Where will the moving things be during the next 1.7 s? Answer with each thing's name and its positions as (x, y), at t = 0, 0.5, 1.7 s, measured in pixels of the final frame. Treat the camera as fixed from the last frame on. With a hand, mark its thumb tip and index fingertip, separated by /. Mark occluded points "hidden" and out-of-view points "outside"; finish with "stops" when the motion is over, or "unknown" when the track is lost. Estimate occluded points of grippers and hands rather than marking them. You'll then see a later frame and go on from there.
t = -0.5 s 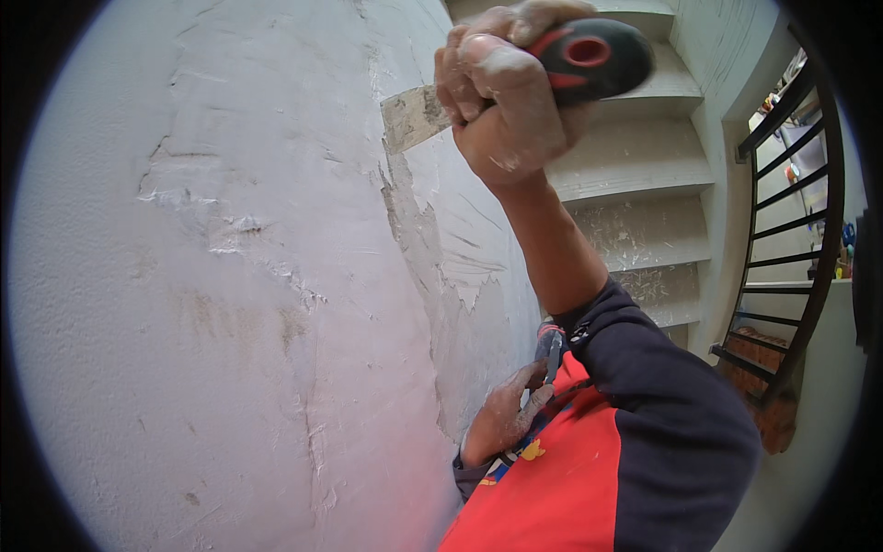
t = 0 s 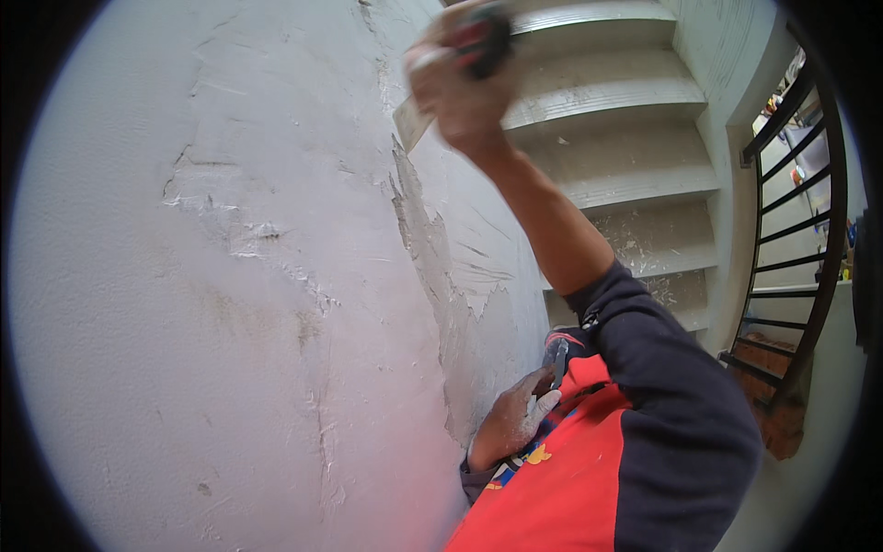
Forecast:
putty knife with black and red handle: (448, 80) (429, 72) (517, 303)
left hand: (554, 394)/(548, 366) (557, 390)/(549, 367) (484, 295)/(495, 266)
right hand: (406, 54)/(430, 58) (409, 72)/(420, 69) (549, 373)/(538, 309)

